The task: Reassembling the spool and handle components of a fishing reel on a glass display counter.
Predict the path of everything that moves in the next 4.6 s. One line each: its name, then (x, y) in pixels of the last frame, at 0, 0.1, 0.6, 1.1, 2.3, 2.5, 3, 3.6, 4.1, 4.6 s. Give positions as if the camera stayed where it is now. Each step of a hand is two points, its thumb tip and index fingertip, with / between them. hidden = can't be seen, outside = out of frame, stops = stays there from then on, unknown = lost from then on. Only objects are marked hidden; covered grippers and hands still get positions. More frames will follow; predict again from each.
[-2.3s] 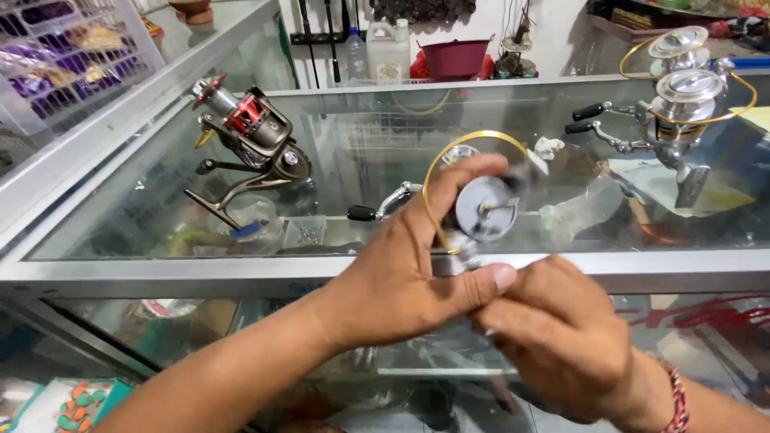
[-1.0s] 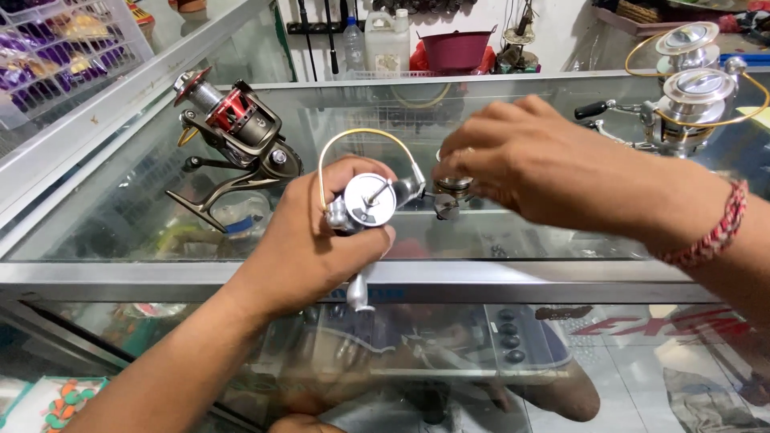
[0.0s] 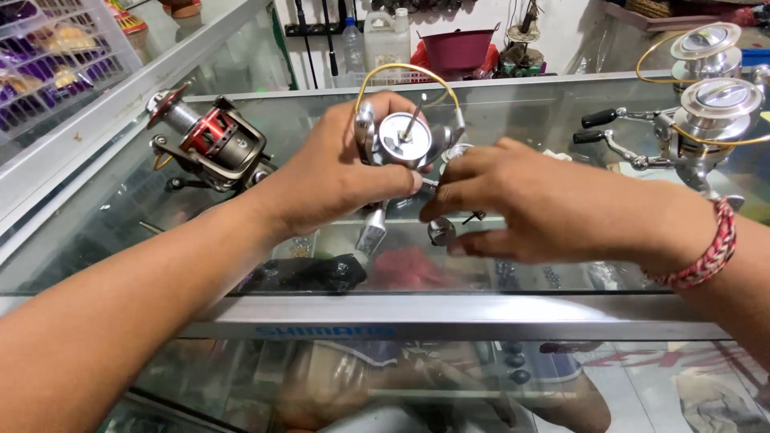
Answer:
silver spinning reel body with gold bail: (401, 142) (404, 135) (397, 162) (396, 165) (404, 175) (403, 175) (399, 169) (402, 180) stops
small metal spool washer: hidden hidden hidden (447, 233) (448, 233) (449, 224) (452, 198) (456, 158) (455, 160) (454, 150)
left hand: (420, 187)/(423, 137) (427, 175)/(423, 132) (411, 193)/(409, 158) (407, 199)/(407, 162) (408, 207)/(414, 175) (408, 209)/(414, 176) (409, 201)/(408, 166) (406, 213)/(412, 179) stops
right hand: (455, 253)/(424, 224) (450, 260)/(429, 226) (449, 229)/(424, 226) (459, 219)/(426, 217) (452, 234)/(444, 236) (459, 233)/(455, 238) (492, 199)/(485, 198) (461, 172)/(451, 150) (459, 160)/(447, 158) (456, 160)/(440, 141)

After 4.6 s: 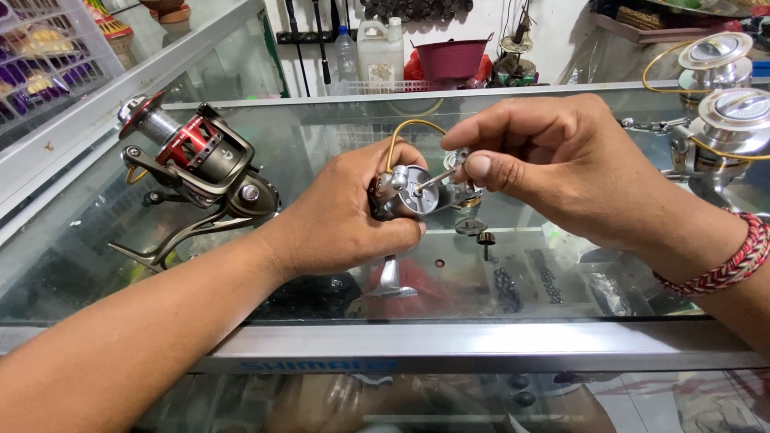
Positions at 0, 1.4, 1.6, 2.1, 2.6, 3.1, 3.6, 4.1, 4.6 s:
small metal spool washer: (462, 158) (468, 160) (467, 163) (466, 172) (470, 165) (462, 173) (462, 175) (461, 180) (454, 192)
left hand: (412, 229)/(418, 193) (412, 229)/(418, 196) (414, 230)/(420, 196) (415, 230)/(420, 194) (411, 230)/(419, 195) (412, 229)/(418, 196) (412, 228)/(418, 197) (412, 228)/(417, 202) (412, 232)/(412, 209)
right hand: (465, 168)/(446, 148) (475, 173)/(452, 153) (474, 161)/(454, 168) (469, 192)/(451, 166) (468, 192)/(460, 162) (457, 198)/(452, 167) (460, 194)/(453, 169) (458, 200)/(452, 176) (454, 203)/(440, 185)

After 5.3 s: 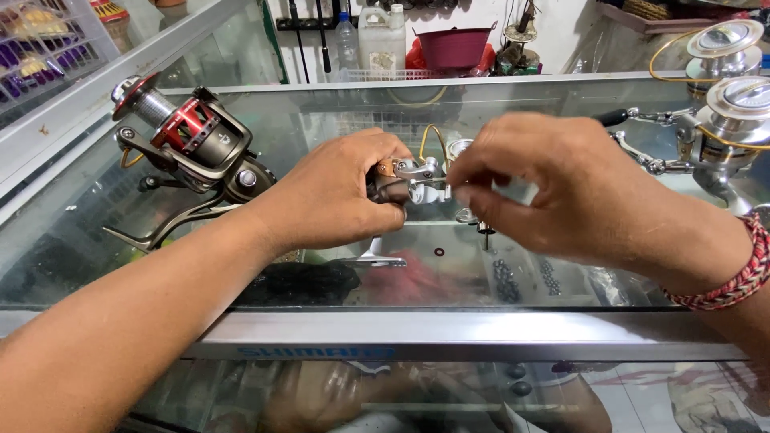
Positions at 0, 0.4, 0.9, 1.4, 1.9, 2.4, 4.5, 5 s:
small dark red ring washer: (439, 251) (439, 251) (446, 228) (453, 203) (460, 177) (457, 165) hidden hidden
left hand: (394, 215)/(395, 191) (392, 217)/(396, 195) (391, 217)/(398, 193) (392, 216)/(401, 192) (393, 212)/(396, 195) (399, 207)/(395, 192) (407, 222)/(399, 202) (406, 219)/(409, 204)
right hand: (458, 194)/(451, 189) (442, 254)/(433, 249) (443, 250)/(454, 260) (468, 231)/(457, 232) (466, 175)/(457, 180) (464, 165)/(454, 164) unknown

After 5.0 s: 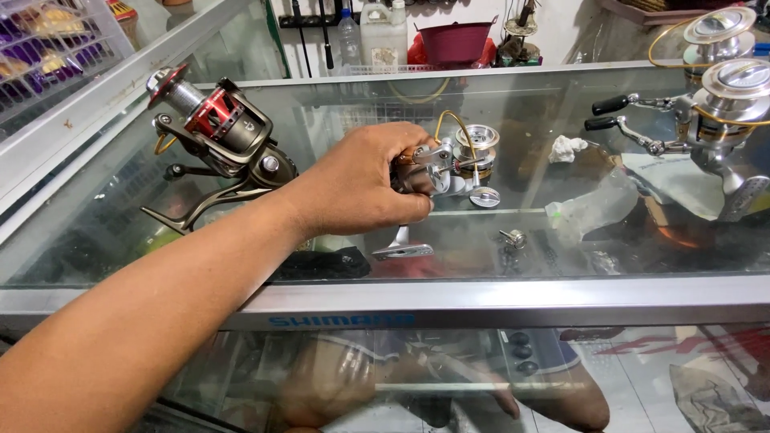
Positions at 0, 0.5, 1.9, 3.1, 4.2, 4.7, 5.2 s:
silver spinning reel body with gold bail: (415, 172) (418, 176) (417, 156) (413, 164) (415, 172) (420, 171) (428, 174)
silver and gold spool: (475, 150) (475, 150) (471, 116) (454, 142) (458, 156) (469, 145) (484, 134)
left hand: (418, 199)/(421, 184) (420, 204)/(440, 175) (429, 176)/(426, 163) (416, 201)/(423, 163) (414, 201)/(423, 168) (429, 202)/(430, 169) (432, 205)/(430, 173)

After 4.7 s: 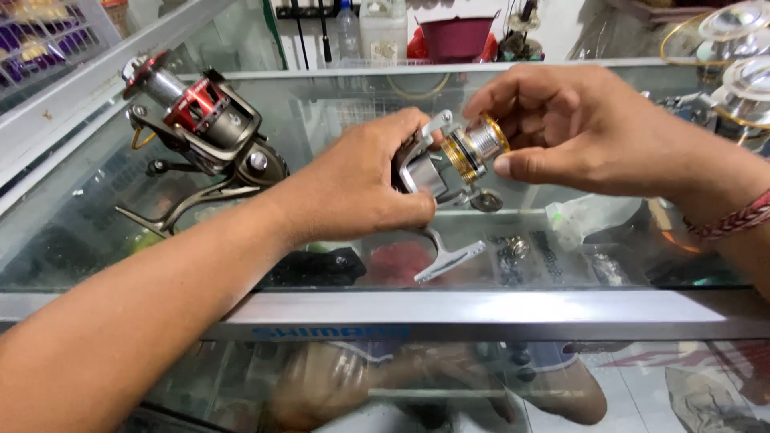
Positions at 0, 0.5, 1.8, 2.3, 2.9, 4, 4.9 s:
silver and gold spool: (474, 147) (489, 137) (471, 152) (466, 158) (467, 161) (460, 161) (450, 164)
right hand: (494, 167)/(461, 123) (492, 152)/(474, 113) (488, 175)/(464, 130) (484, 185)/(465, 132) (501, 166)/(476, 147) (487, 184)/(461, 132) (476, 176)/(452, 158)

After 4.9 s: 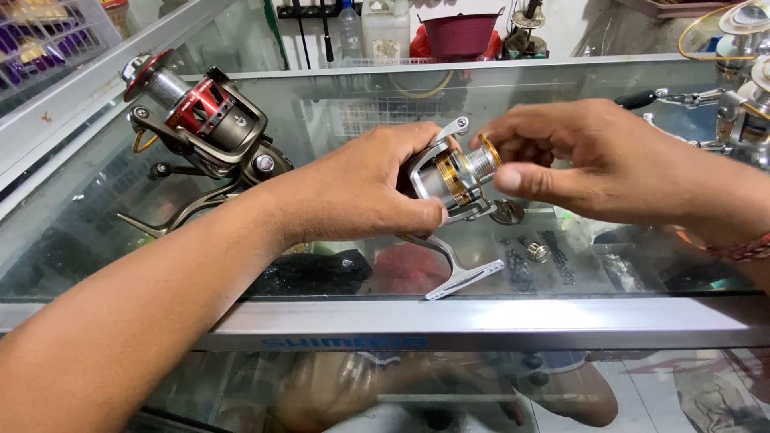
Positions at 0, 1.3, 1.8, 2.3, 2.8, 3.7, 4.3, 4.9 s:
silver spinning reel body with gold bail: (427, 183) (427, 185) (424, 178) (423, 183) (423, 195) (422, 200) (423, 201) (426, 190)
silver and gold spool: (467, 167) (464, 175) (465, 163) (465, 172) (463, 191) (467, 198) (467, 196) (469, 183)
round silver drag knob: (507, 212) (507, 212) (507, 212) (507, 212) (507, 212) (507, 212) (524, 209) (524, 161)
left hand: (437, 219)/(452, 185) (444, 220)/(461, 183) (428, 213)/(465, 163) (424, 214)/(455, 177) (423, 230)/(469, 178) (426, 237)/(462, 182) (467, 253)/(484, 128) (472, 226)/(484, 137)
right hand: (495, 181)/(467, 161) (483, 154)/(496, 180) (543, 107)/(517, 169) (514, 194)/(470, 134) (492, 203)/(532, 198) (578, 155)/(565, 124) (532, 235)/(498, 216) (515, 190)/(487, 150)

